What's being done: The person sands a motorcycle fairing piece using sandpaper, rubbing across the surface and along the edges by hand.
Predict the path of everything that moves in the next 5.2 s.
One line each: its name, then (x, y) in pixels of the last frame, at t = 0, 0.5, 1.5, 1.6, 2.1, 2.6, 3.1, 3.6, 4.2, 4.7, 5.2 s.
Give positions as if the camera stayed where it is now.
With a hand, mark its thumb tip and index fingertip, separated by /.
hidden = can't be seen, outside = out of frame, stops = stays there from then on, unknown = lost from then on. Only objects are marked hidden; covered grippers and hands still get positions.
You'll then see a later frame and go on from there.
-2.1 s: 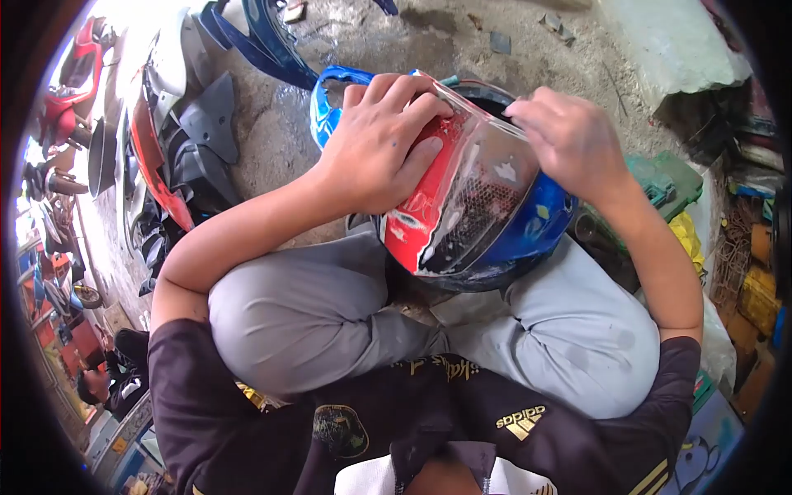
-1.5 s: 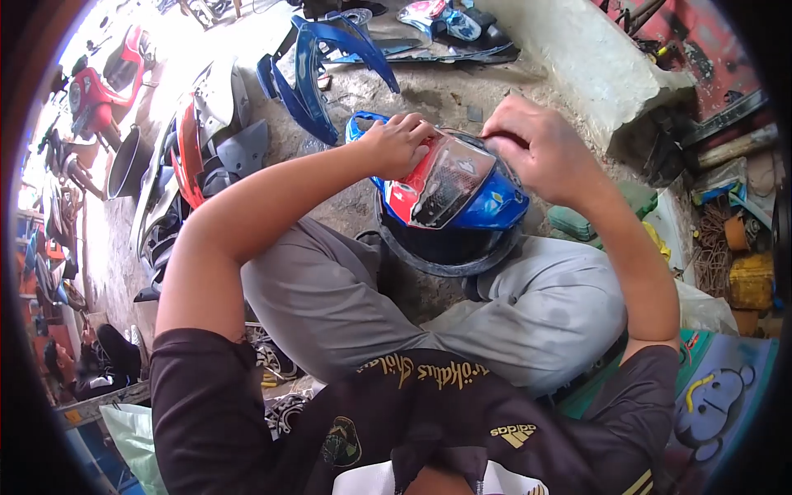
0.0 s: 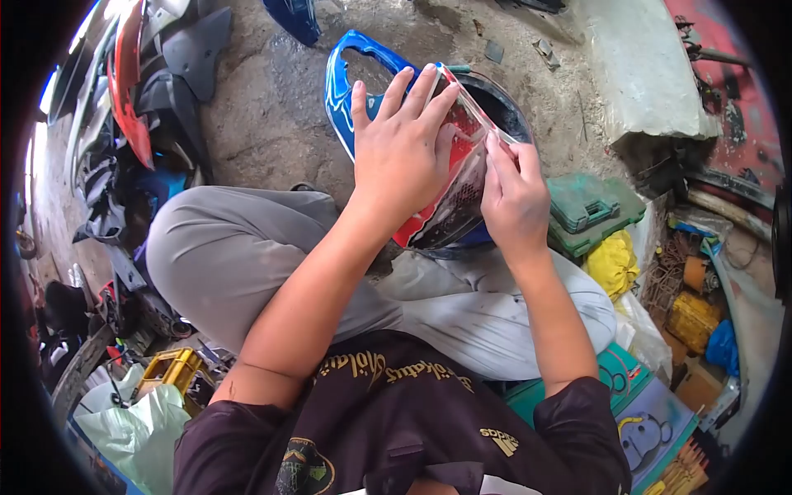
small reddish-brown sandpaper piece: (505, 142) (497, 130) (486, 155) (486, 154) (487, 152) (492, 176) hidden hidden hidden (464, 164) (461, 169)
right hand: (491, 159)/(488, 134) (493, 149)/(486, 124) (484, 164)/(482, 140) (487, 159)/(484, 134) (489, 163)/(483, 141) (485, 158)/(484, 140) (482, 157)/(480, 146) (479, 166)/(472, 154) stops

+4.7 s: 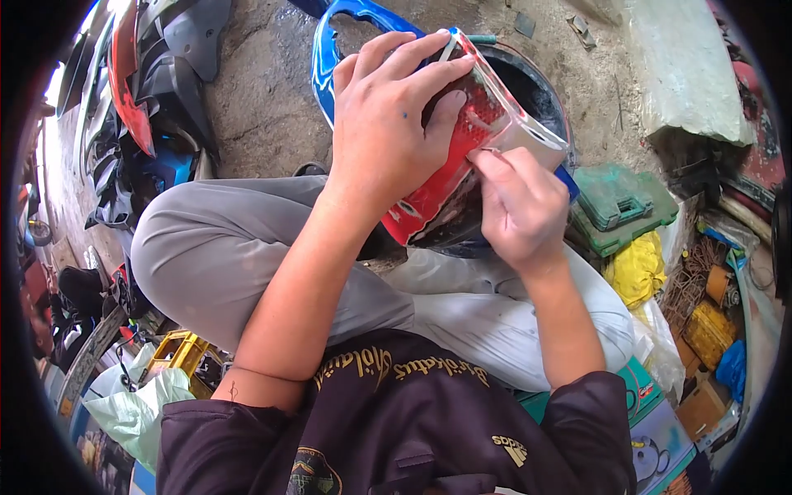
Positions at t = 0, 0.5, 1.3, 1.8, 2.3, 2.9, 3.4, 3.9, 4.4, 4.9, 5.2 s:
small reddish-brown sandpaper piece: (483, 155) (479, 161) (472, 172) hidden hidden hidden hidden hidden hidden (492, 162) hidden
right hand: (497, 163)/(483, 144) (500, 160)/(490, 142) (488, 181)/(479, 165) (486, 185)/(475, 169) (482, 192)/(471, 178) (483, 204)/(466, 190) (478, 202)/(467, 186) (471, 201)/(466, 188) (469, 206)/(461, 196) (483, 192)/(482, 178) (484, 195)/(481, 182)

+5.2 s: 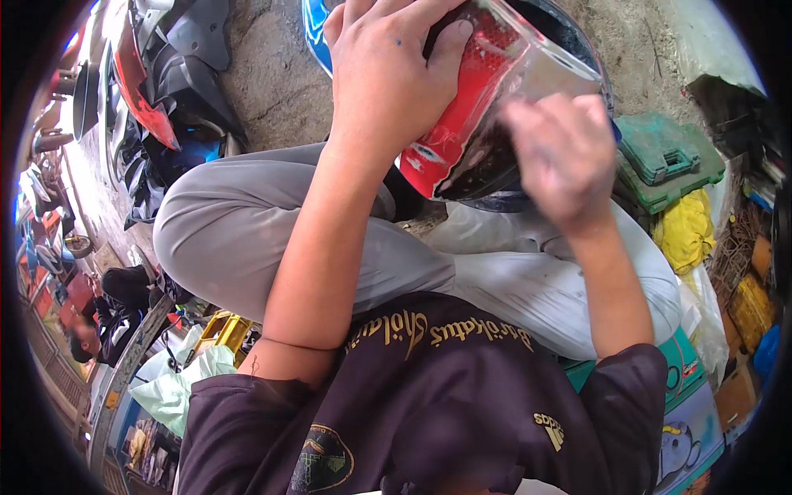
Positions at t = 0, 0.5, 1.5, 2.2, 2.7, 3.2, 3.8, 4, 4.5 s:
blue and red motorcycle fairing: (478, 89) (473, 91) (474, 106) (466, 138) (478, 154) (471, 153) (477, 158) stops
small reddish-brown sandpaper piece: hidden hidden (562, 105) (550, 127) (574, 129) (542, 124) (527, 132) (560, 164) (575, 146)
left hand: (453, 25)/outside (460, 32)/outside (467, 55)/outside (484, 58)/(449, 3) (493, 82)/(460, 31) (478, 82)/(484, 54) (473, 84)/(484, 51) (475, 81)/(487, 47) (475, 82)/(487, 45)
right hand: (509, 136)/(503, 121) (503, 140)/(493, 124) (538, 98)/(535, 74) (523, 133)/(540, 95) (560, 127)/(564, 96) (516, 139)/(519, 95) (513, 146)/(525, 110) (539, 147)/(549, 124) (547, 132)/(573, 113)

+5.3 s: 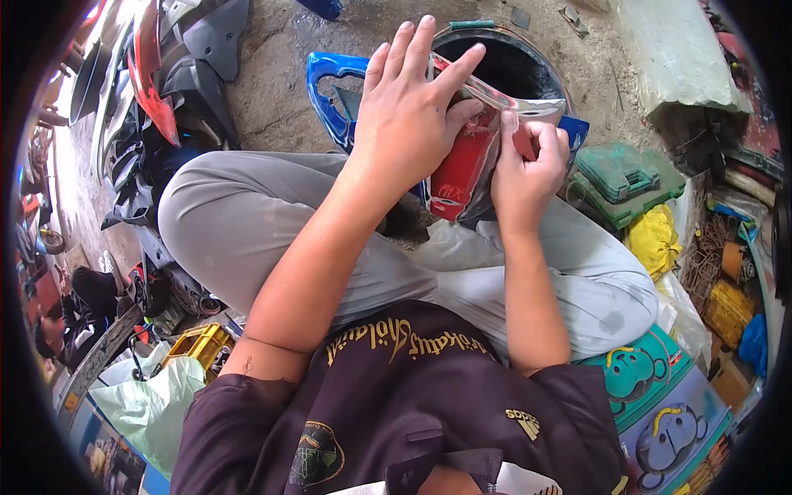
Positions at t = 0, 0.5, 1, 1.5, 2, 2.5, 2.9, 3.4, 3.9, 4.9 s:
small reddish-brown sandpaper piece: (523, 141) (521, 126) (517, 147) (518, 116) (519, 145) (519, 102) (516, 108) (517, 147) (514, 156) (516, 114)
left hand: (473, 97)/(483, 39) (464, 97)/(473, 46) (465, 95)/(473, 47) (465, 96)/(471, 54) (468, 94)/(468, 60) stops
right hand: (499, 115)/(517, 134) (501, 105)/(514, 127) (496, 115)/(509, 130) (496, 102)/(508, 117) (493, 120)/(509, 135) (494, 88)/(509, 102) (492, 94)/(507, 108) (495, 114)/(509, 131) (490, 125)/(504, 137) (487, 95)/(501, 108)

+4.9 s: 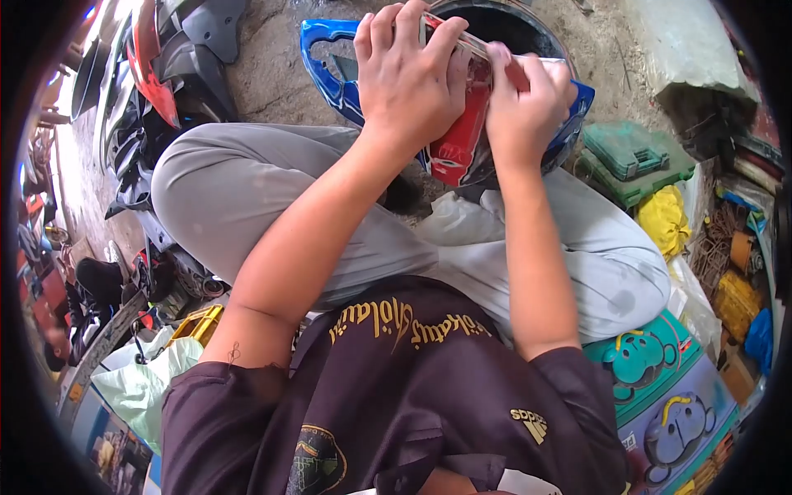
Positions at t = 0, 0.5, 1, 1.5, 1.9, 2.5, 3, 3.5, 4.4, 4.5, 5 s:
blue and red motorcycle fairing: (470, 114) (471, 114) (472, 109) (474, 111) (474, 104) (478, 101) (477, 102) (476, 105) (487, 106) (491, 104) (495, 91)
small reddish-brown sandpaper piece: (516, 74) (520, 67) (524, 111) (524, 77) (527, 75) (529, 99) (530, 109) (531, 73) (549, 82) (549, 80) (542, 87)
left hand: (460, 53)/(461, 23) (460, 51)/(463, 22) (463, 52)/(465, 22) (462, 58)/(464, 25) (463, 60)/(459, 24) (468, 64)/(464, 21) (465, 63)/(463, 22) (461, 65)/(463, 23) (470, 67)/(478, 29) (474, 69)/(480, 33) (481, 70)/(483, 36)
right hand: (484, 56)/(500, 69) (483, 52)/(502, 61) (487, 76)/(504, 85) (488, 55)/(508, 70) (491, 53)/(509, 69) (495, 67)/(510, 77) (499, 74)/(515, 89) (500, 50)/(518, 69) (520, 60)/(527, 76) (518, 60)/(528, 78) (527, 53)/(527, 61)

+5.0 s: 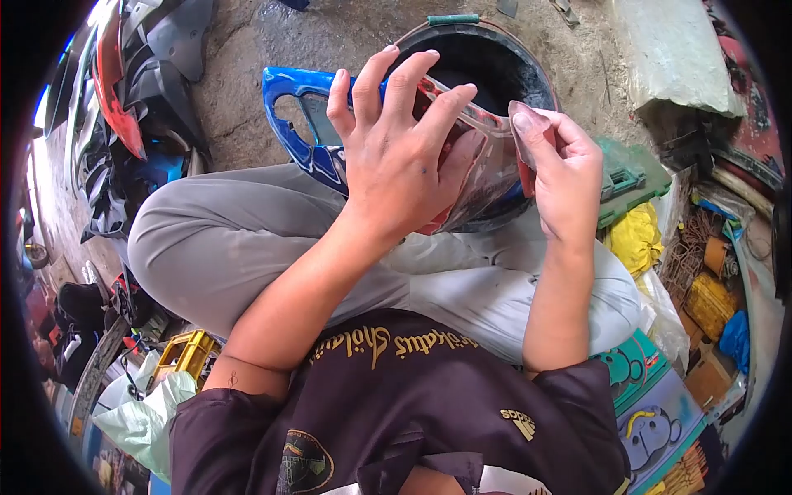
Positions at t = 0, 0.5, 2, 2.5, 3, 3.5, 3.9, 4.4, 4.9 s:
blue and red motorcycle fairing: (475, 161) (464, 184) (443, 168) (442, 161) (445, 161) (454, 159) (453, 158) (453, 158) hidden
small reddish-brown sandpaper piece: (526, 151) (507, 169) (520, 141) (508, 138) (506, 140) (503, 140) (507, 131) stops
left hand: (462, 134)/(468, 95) (472, 143)/(476, 134) (457, 114)/(436, 74) (458, 112)/(431, 67) (462, 111)/(431, 67) (455, 110)/(440, 57) (452, 105)/(437, 57) (451, 104)/(437, 54) unknown
right hand: (514, 113)/(512, 117) (494, 156)/(493, 144) (503, 146)/(507, 119) (507, 149)/(498, 128) (505, 149)/(500, 132) (500, 151)/(497, 133) (499, 145)/(494, 127) stops

